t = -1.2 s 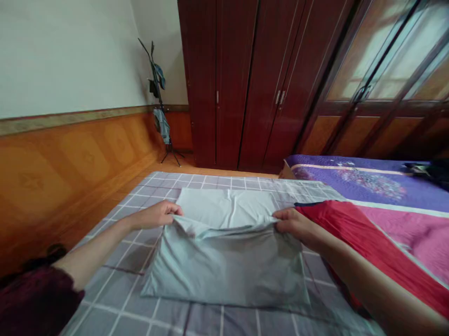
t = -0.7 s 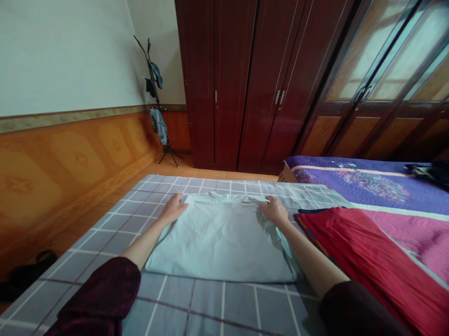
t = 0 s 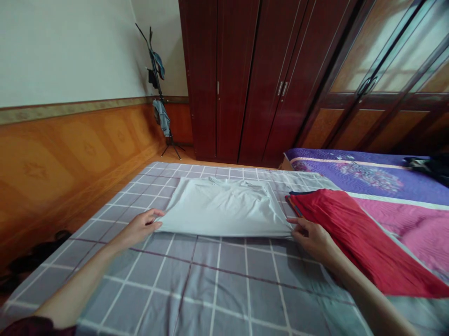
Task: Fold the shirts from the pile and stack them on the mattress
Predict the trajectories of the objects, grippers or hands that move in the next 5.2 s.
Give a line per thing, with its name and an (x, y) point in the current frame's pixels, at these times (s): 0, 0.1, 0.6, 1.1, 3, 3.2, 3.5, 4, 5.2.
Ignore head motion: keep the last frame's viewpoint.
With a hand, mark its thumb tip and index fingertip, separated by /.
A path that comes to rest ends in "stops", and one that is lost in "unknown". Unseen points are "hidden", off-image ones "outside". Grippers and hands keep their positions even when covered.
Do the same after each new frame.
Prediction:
light grey T-shirt: (224, 208) (225, 213) (225, 213) (225, 213) (225, 213) (225, 213) (225, 213) (225, 213) (233, 225)
right hand: (294, 233)/(285, 224) (297, 235)/(289, 225) (275, 235)/(275, 223) (274, 233)/(274, 224) (288, 175)/(290, 171) (288, 174)/(291, 171) (286, 171)/(289, 168) (255, 218)/(249, 204) (326, 252)/(326, 254)

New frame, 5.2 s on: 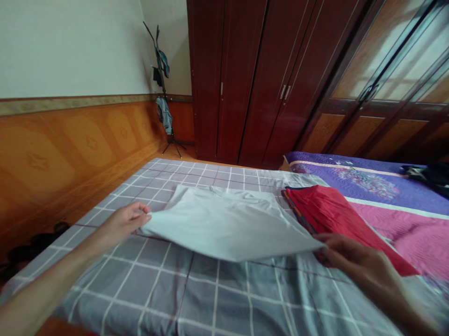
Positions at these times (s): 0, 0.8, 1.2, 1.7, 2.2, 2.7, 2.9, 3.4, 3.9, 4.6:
light grey T-shirt: (230, 222) (226, 244) (224, 240) (226, 236) (226, 236) (226, 236) (229, 235) (230, 233) (229, 233) (233, 232)
left hand: (153, 220)/(150, 219) (184, 202)/(183, 203) (180, 198)/(180, 199) (192, 212)/(195, 201) (182, 251)/(187, 228) (208, 205)/(214, 194) (211, 192)/(214, 191) (222, 189)/(224, 188) (254, 197)/(254, 199) (265, 207)/(268, 209)
right hand: (318, 248)/(317, 251) (271, 213)/(271, 213) (272, 204)/(269, 203) (244, 276)/(236, 247) (253, 269)/(248, 243) (243, 272)/(234, 246) (244, 274)/(234, 249) (243, 277)/(234, 249) (243, 281)/(235, 251) (242, 281)/(235, 254)

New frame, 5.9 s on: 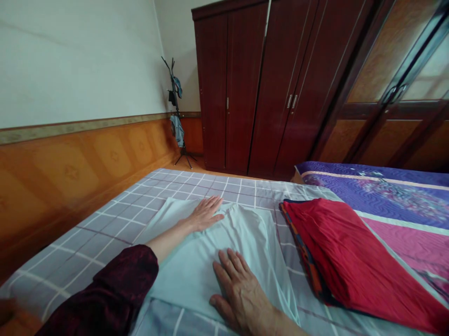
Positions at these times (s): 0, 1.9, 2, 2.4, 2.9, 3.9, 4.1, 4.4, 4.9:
light grey T-shirt: (213, 247) (199, 254) (194, 253) (177, 251) (142, 244) (148, 243) (155, 243) (152, 247) (168, 256)
left hand: (223, 218)/(223, 202) (126, 273)/(137, 264) (122, 275)/(134, 268) (123, 288)/(136, 277) (119, 282)/(131, 258) (105, 265)/(115, 266) (106, 285)/(120, 273) (103, 289)/(115, 291) (162, 245)/(162, 242)
right hand: (216, 302)/(212, 265) (279, 293)/(296, 306) (277, 295)/(296, 312) unknown

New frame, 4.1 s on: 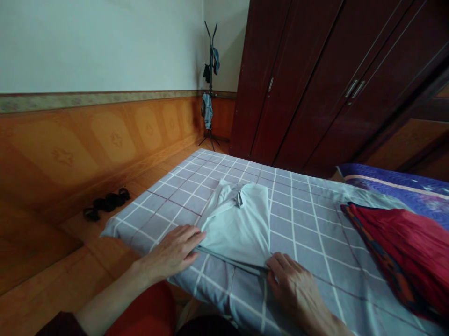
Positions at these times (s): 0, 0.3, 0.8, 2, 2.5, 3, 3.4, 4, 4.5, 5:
light grey T-shirt: (239, 222) (242, 227) (250, 238) (239, 235) stops
left hand: (196, 248)/(206, 241) (201, 251)/(210, 255) (239, 225)/(237, 222) (223, 192)/(220, 188) (225, 200)/(227, 188) (228, 199)/(229, 185) (222, 195)/(224, 184) (242, 204)/(247, 199) (244, 212)/(244, 197) (245, 213)/(241, 195)
right hand: (277, 270)/(270, 275) (295, 264)/(285, 263) (241, 308)/(236, 284) (224, 280)/(218, 267) (223, 281)/(217, 268) (223, 282)/(217, 267) (223, 280)/(218, 266) (243, 252)/(237, 224) (249, 210)/(250, 194) (249, 211)/(250, 194)

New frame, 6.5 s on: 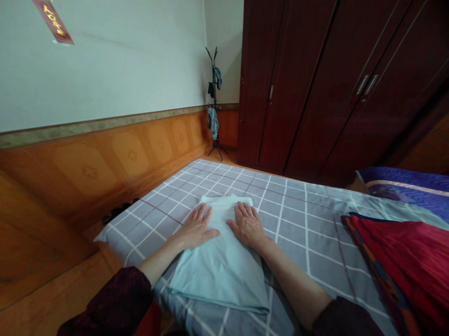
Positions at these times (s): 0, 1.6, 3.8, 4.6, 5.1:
light grey T-shirt: (222, 248) (222, 248) (226, 245) (221, 242) (254, 232)
left hand: (219, 231)/(211, 208) (218, 221)/(214, 202) (198, 203)/(201, 202) (214, 202)/(213, 202) (258, 194)/(253, 191)

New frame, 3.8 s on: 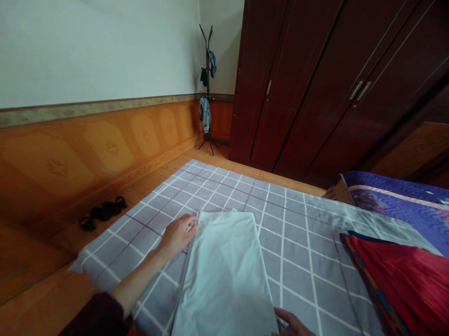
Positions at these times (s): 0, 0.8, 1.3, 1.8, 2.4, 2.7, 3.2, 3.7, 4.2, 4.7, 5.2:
light grey T-shirt: (226, 266) (219, 259) (257, 260) outside (434, 330) (418, 334) stops
left hand: (197, 226)/(200, 223) (214, 221)/(212, 220) (271, 228)/(261, 216) outside (390, 251)/(384, 240) outside outside/(444, 281) (423, 312)/(412, 277) (431, 317)/(406, 273) (424, 315)/(393, 267) (411, 301)/(393, 266)

